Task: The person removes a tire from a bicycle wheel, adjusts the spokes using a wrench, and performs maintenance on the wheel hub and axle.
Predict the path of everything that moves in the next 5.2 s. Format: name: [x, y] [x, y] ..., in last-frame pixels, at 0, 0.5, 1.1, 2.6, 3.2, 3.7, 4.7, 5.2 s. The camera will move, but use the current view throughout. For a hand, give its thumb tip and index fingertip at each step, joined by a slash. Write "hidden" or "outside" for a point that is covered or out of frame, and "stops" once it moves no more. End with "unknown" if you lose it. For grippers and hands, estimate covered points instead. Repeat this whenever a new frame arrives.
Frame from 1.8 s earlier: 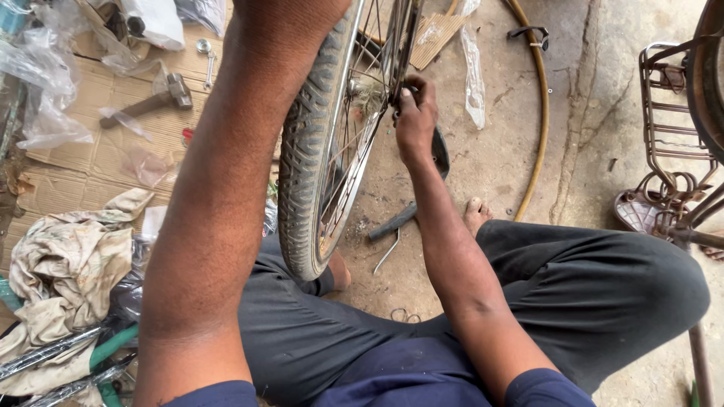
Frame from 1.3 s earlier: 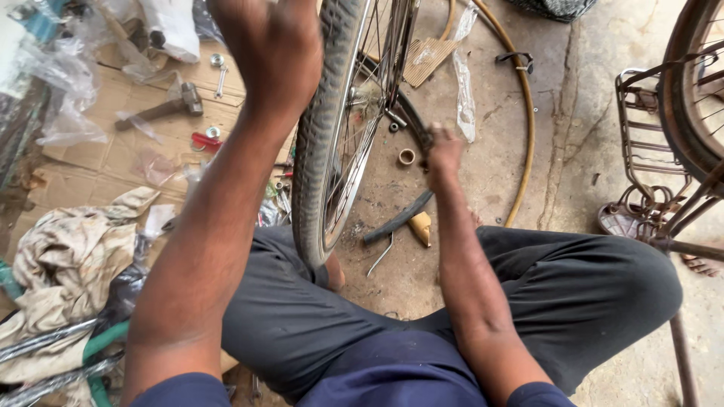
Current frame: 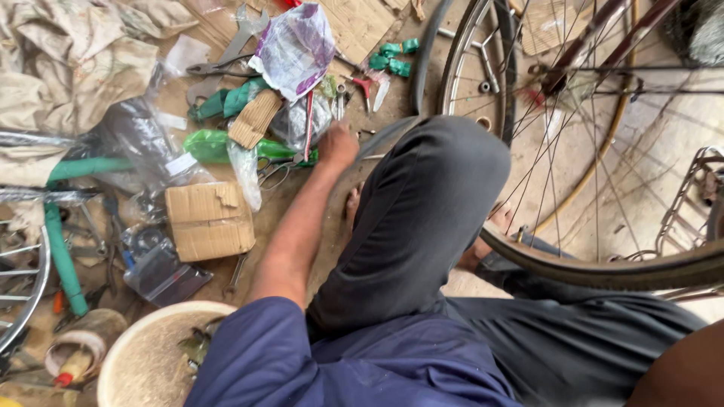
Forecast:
bicycle wheel with tire: hidden [596, 95] [621, 117] stops
black metal mudguard stay: [650, 69] [650, 69] [650, 69] [717, 140] [707, 111] [660, 65] [631, 63] [621, 53]
left hand: [356, 133]/[347, 128] [366, 128]/[364, 126] [602, 180]/[613, 170] [544, 30]/[552, 34] [529, 34]/[524, 53] [522, 89]/[511, 114] [526, 83]/[530, 96] [523, 77]/[531, 74]

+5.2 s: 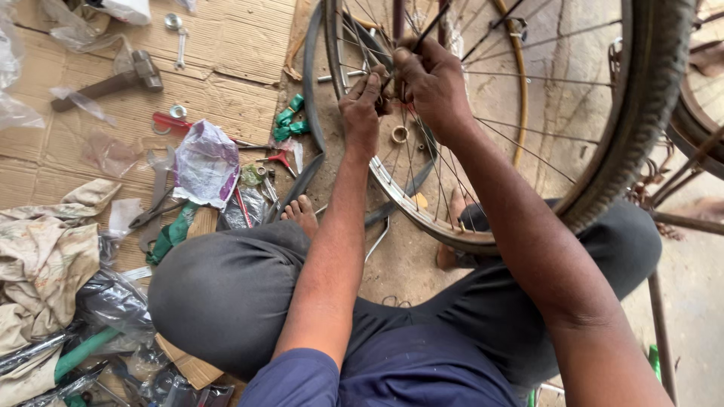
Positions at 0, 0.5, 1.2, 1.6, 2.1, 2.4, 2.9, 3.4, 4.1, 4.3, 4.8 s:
black metal mudguard stay: [432, 25] [501, 46] [472, 34] [471, 36] [457, 31] [458, 26] [495, 50] [479, 20] stops
left hand: [372, 78]/[381, 70] [376, 80]/[387, 74] [383, 84]/[394, 74] [388, 84]/[395, 71] [382, 79]/[382, 78] [376, 92]/[397, 90] [383, 89]/[397, 92] [387, 86]/[400, 89] [390, 93]/[401, 96] stops
right hand: [407, 53]/[403, 57] [423, 73]/[420, 90] [422, 65]/[420, 80] [425, 62]/[425, 75] [426, 54]/[427, 67] [425, 52]/[428, 62] [424, 94]/[432, 81] [388, 162]/[383, 127] [379, 108]/[373, 101] [385, 89]/[385, 95] [387, 85]/[375, 88]

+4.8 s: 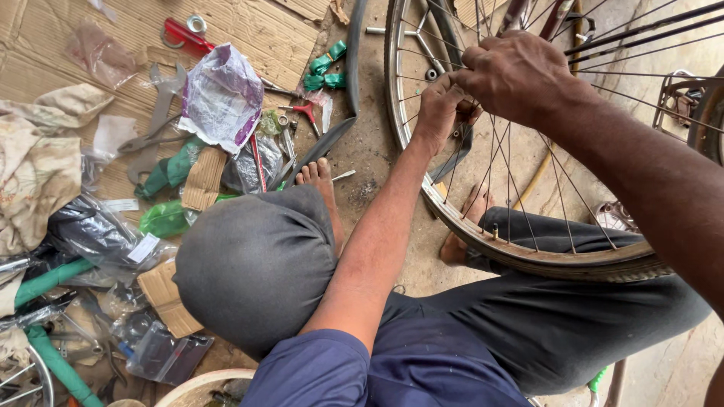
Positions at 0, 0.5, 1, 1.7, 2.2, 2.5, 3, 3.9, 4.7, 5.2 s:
right hand: [475, 76]/[459, 74] [474, 108]/[469, 95] [469, 101]/[462, 82] [465, 92]/[461, 91] [464, 95]/[458, 88] [466, 114]/[459, 100] [467, 111]/[467, 93] [480, 106]/[454, 75] [470, 93]/[461, 73] [464, 96]/[453, 71]

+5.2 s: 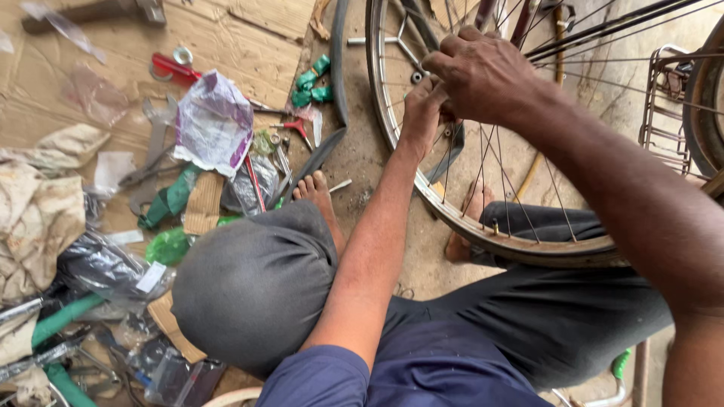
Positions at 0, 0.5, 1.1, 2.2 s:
right hand: [440, 93]/[426, 70] [444, 103]/[426, 77] [445, 95]/[443, 84] [447, 107]/[446, 91]

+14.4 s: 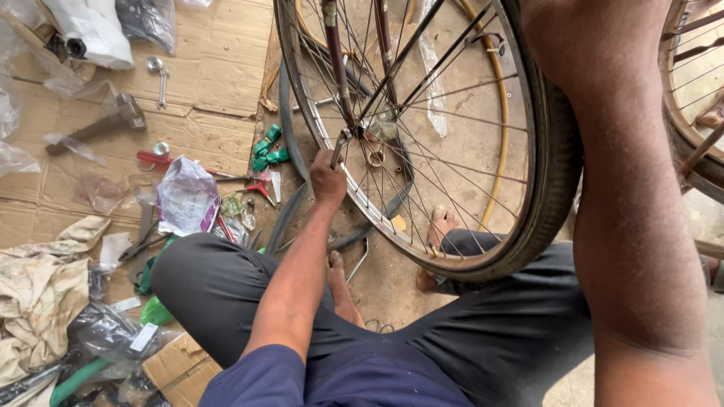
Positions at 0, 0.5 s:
steel ring wrench: [337, 156] [314, 169]

